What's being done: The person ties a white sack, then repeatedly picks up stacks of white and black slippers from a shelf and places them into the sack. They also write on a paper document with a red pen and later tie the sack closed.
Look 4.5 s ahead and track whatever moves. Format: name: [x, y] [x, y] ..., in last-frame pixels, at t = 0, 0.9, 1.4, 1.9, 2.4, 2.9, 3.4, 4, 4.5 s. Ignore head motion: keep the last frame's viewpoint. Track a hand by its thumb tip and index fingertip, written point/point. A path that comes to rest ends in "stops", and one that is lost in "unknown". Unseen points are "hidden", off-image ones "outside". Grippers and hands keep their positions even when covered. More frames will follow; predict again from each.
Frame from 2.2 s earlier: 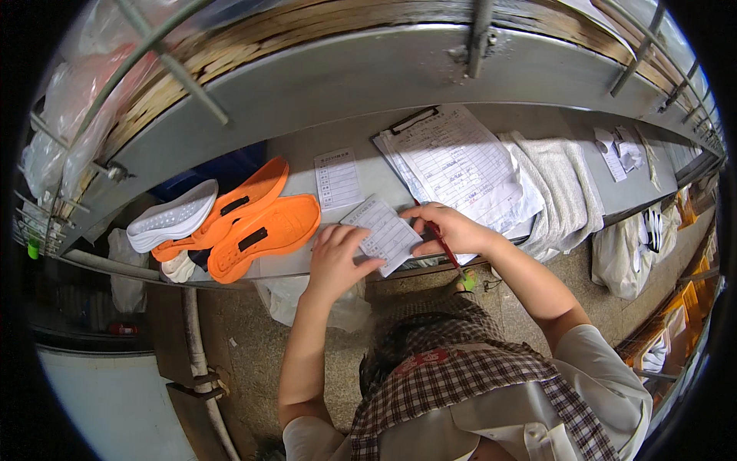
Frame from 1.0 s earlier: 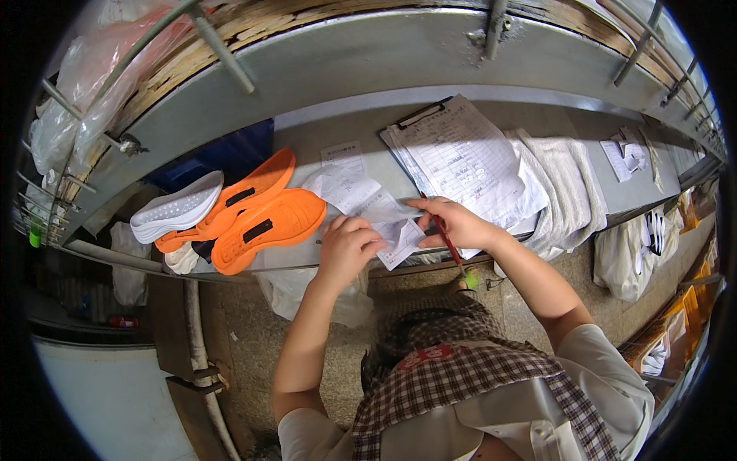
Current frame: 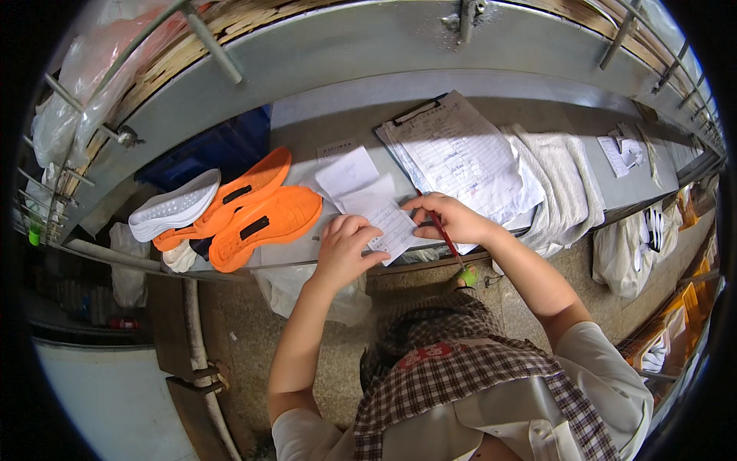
red pen: [446, 239] [443, 235] [448, 236] [443, 237] [441, 239] [444, 238] [442, 236] [453, 191] [435, 205]
left hand: [376, 237]/[372, 230] [334, 204]/[338, 206] [361, 218]/[358, 222] [368, 234]/[367, 231] [379, 245]/[371, 234] [380, 253]/[374, 240] [383, 254]/[375, 239] [385, 258]/[358, 203] [385, 260]/[365, 206]
right hand: [418, 236]/[406, 210] [418, 236]/[405, 206] [417, 234]/[405, 207] [414, 233]/[404, 208] [413, 232]/[403, 207] [416, 236]/[406, 207] [420, 227]/[423, 217] [414, 190]/[427, 199] [399, 215]/[415, 217]

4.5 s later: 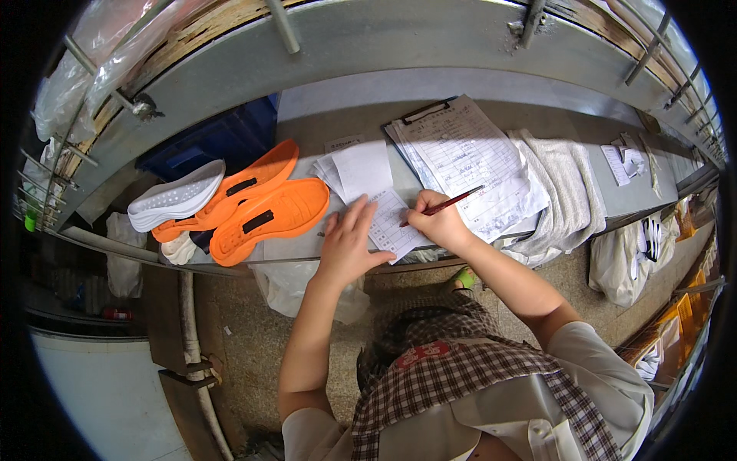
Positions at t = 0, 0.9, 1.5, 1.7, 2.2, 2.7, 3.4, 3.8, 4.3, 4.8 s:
red pen: [442, 205] [463, 186] [443, 205] [444, 203] [473, 198] [424, 194] [412, 222] [434, 209] [486, 296] [556, 342]
white paper slip: hidden hidden hidden hidden hidden [382, 192] [376, 204] [404, 177] [428, 287] [554, 293]
left hand: [389, 258]/[372, 203] [357, 205]/[356, 203] [361, 225]/[365, 219] [368, 229]/[367, 222] [385, 242]/[375, 232] [363, 202]/[359, 202] [368, 216]/[352, 185] [369, 225]/[348, 179] [431, 314]/[426, 241] [558, 301]/[566, 300]
right hand: [406, 213]/[421, 217] [423, 187]/[438, 199] [406, 216]/[419, 218] [407, 214]/[420, 217] [445, 182]/[441, 188] [406, 210]/[408, 172] [402, 208]/[400, 189] [429, 185]/[439, 170] [463, 283]/[474, 272] [556, 346]/[561, 336]

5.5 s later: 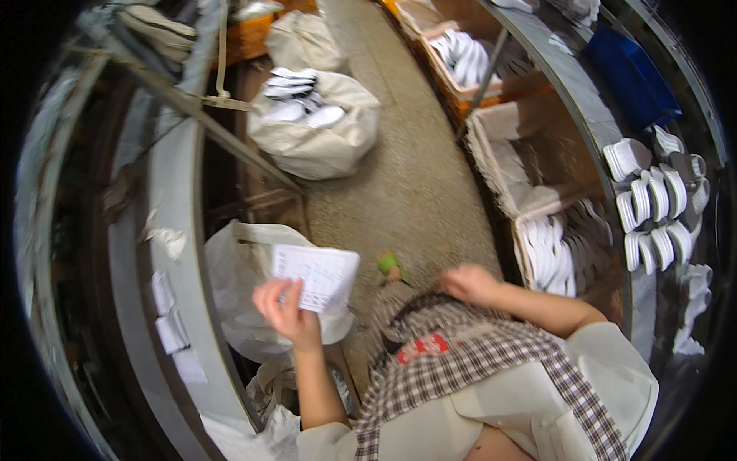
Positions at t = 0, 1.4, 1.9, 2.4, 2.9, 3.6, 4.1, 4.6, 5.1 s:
white paper slip: [316, 278] [316, 118] [322, 116] [333, 108] [330, 90] hidden hidden hidden hidden
white woven sack: [314, 129] [314, 129] [315, 119] [315, 100] [318, 95] [306, 96] [301, 93] [302, 90] [311, 109]
left hand: [303, 292]/[300, 283] [311, 112]/[301, 114] [319, 113]/[318, 113] [336, 102]/[333, 105] [306, 80]/[304, 74] [278, 125]/[261, 123] [237, 138]/[243, 137] [237, 144]/[240, 147] [303, 180]/[305, 185]
right hand: [446, 285]/[445, 278] [367, 93]/[371, 101] [336, 112]/[336, 110] [367, 68]/[365, 71] [356, 72]/[357, 74] [357, 62]/[358, 60] [350, 46]/[351, 51] [337, 41]/[336, 48] [346, 55]/[348, 56]

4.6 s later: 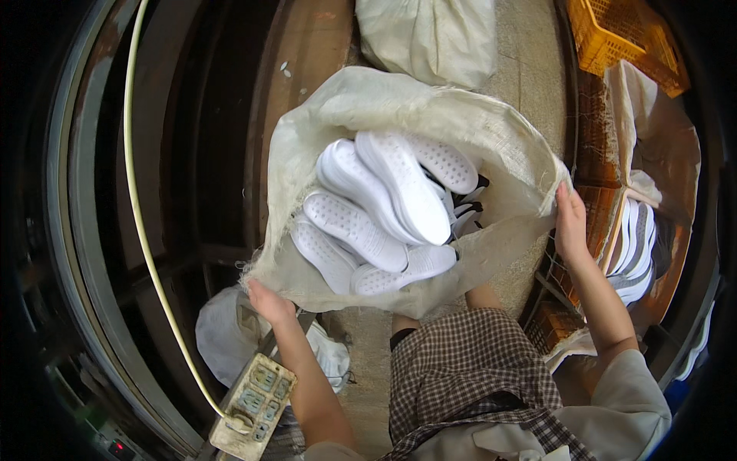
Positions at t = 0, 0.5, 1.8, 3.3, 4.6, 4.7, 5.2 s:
white woven sack: [405, 192] [398, 204] [369, 201] [379, 171] [398, 184] stops
left hand: [252, 277]/[258, 266] [351, 317]/[351, 318] [314, 269]/[321, 260] [412, 241]/[407, 235] [385, 251]/[388, 256] [386, 251]/[386, 258] [384, 246]/[382, 242]
right hand: [554, 185]/[538, 190] [534, 190]/[531, 182] [423, 230]/[422, 237] [389, 254]/[390, 246] [414, 276]/[418, 274] [396, 261]/[397, 259] [395, 264]/[402, 269]

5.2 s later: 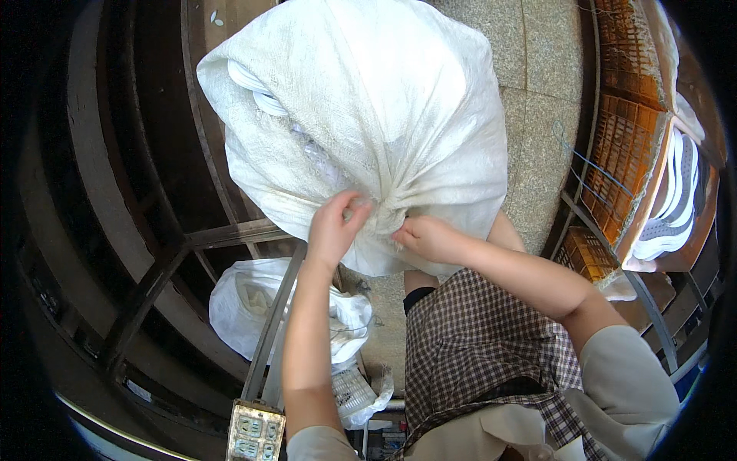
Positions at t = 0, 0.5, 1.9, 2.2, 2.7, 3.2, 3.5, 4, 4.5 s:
white woven sack: [363, 133] [363, 133] [339, 134] [351, 111] [390, 113] [411, 118] [402, 118] [407, 123] [400, 120]
left hand: [365, 210]/[363, 204] [345, 190]/[348, 183] [348, 226]/[339, 217] [380, 236]/[379, 226] [336, 199]/[334, 190] [354, 220]/[351, 204] [350, 220]/[344, 202] [345, 220]/[338, 230] [344, 224]/[344, 218]
right hand: [384, 234]/[395, 236] [409, 231]/[422, 231] [362, 214]/[359, 206] [354, 215]/[352, 211] [352, 215]/[360, 207] [340, 195]/[342, 185] [349, 217]/[347, 202] [343, 224]/[341, 213] [341, 217]/[342, 212]

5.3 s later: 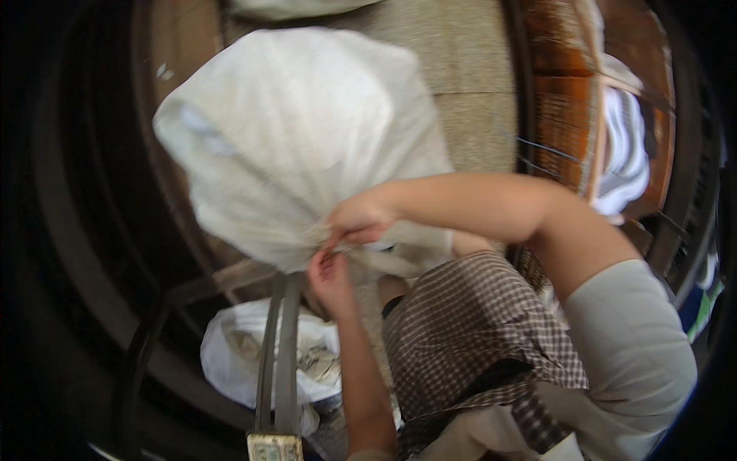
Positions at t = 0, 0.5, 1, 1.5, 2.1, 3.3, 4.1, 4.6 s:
white woven sack: [305, 150] [299, 166] [293, 176] [295, 179] [294, 184] [314, 203] stops
left hand: [338, 257]/[324, 250] [342, 237]/[333, 233] [343, 243]/[331, 242] [331, 238]/[338, 236] [331, 237]/[335, 246] [373, 353]/[371, 350] [456, 426]/[460, 420] outside
right hand: [328, 246]/[342, 247] [337, 229]/[345, 227] [318, 246]/[340, 245] [315, 223]/[338, 231] [309, 215]/[324, 208] [549, 194]/[546, 190] [434, 449]/[429, 445] outside

